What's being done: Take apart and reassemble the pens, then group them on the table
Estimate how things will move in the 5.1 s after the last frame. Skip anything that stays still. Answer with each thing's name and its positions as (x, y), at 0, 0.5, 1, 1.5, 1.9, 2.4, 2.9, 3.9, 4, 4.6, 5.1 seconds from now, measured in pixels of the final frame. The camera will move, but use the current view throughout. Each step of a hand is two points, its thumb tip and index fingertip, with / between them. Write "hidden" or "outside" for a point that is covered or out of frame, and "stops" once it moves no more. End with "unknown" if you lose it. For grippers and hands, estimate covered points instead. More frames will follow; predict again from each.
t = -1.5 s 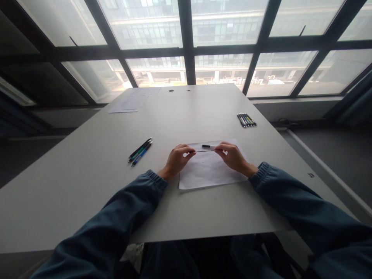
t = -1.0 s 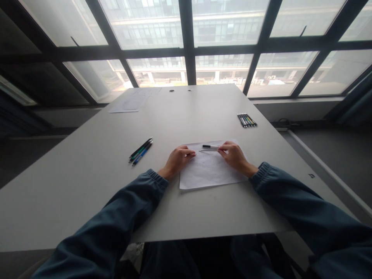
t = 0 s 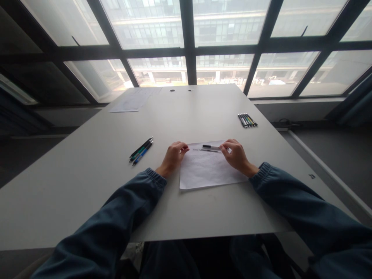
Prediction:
left hand: (189, 149)/(189, 150) (188, 149)/(191, 146) (175, 145)/(180, 137) (177, 146)/(181, 141) (177, 146)/(180, 141) (176, 146)/(180, 141) (188, 146)/(189, 142) (194, 152)/(195, 152) stops
right hand: (221, 146)/(220, 151) (222, 145)/(221, 151) (239, 137)/(232, 133) (240, 141)/(235, 137) (240, 141)/(236, 137) (238, 140)/(236, 137) (237, 135)/(235, 131) (217, 152)/(216, 154) (217, 152)/(217, 154) (219, 148)/(217, 150) (218, 148)/(217, 151)

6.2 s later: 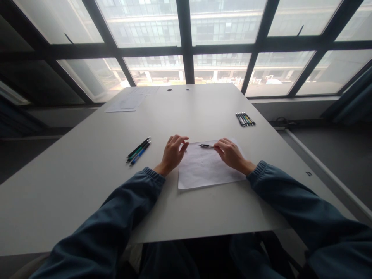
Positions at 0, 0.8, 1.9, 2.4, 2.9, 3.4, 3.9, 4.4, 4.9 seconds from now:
pen barrel with black grip: (212, 146) (212, 146) (212, 146) (212, 146) (212, 146) (214, 146) (217, 139) (217, 140) (209, 148)
thin ink refill: (205, 146) (205, 144) (203, 150) (203, 153) (200, 145) (198, 144) (190, 138) (193, 141) (195, 148)
small conical pen tip: (186, 152) (187, 146) (194, 150) (197, 152) (192, 148) (190, 146) (184, 141) (186, 143) (192, 148)
left hand: (189, 144)/(190, 140) (189, 148)/(189, 148) (196, 152)/(195, 150) (197, 154)/(199, 152) (193, 148)/(193, 149) (192, 147)/(192, 148) (185, 142)/(185, 142) (187, 144)/(188, 144) (193, 149)/(194, 149)
right hand: (215, 148)/(213, 151) (217, 146)/(215, 149) (213, 150)/(211, 153) (213, 152)/(211, 155) (221, 142)/(216, 139) (218, 148)/(217, 148) (223, 140)/(221, 141) (223, 140)/(221, 141) (216, 148)/(212, 147)

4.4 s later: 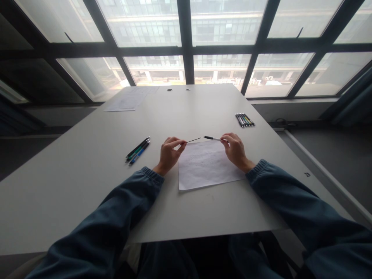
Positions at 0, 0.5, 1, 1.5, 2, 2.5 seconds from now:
pen barrel with black grip: (216, 139) (208, 148) stops
thin ink refill: (192, 140) (194, 148) hidden hidden hidden hidden
small conical pen tip: (185, 143) (192, 148) (193, 151) (193, 150) (194, 150) (193, 147)
left hand: (186, 143)/(187, 144) (192, 149)/(193, 149) (195, 152)/(195, 148) (195, 152)/(194, 150) (196, 151)/(195, 150) (193, 147)/(196, 146)
right hand: (222, 140)/(220, 141) (215, 148)/(211, 147) stops

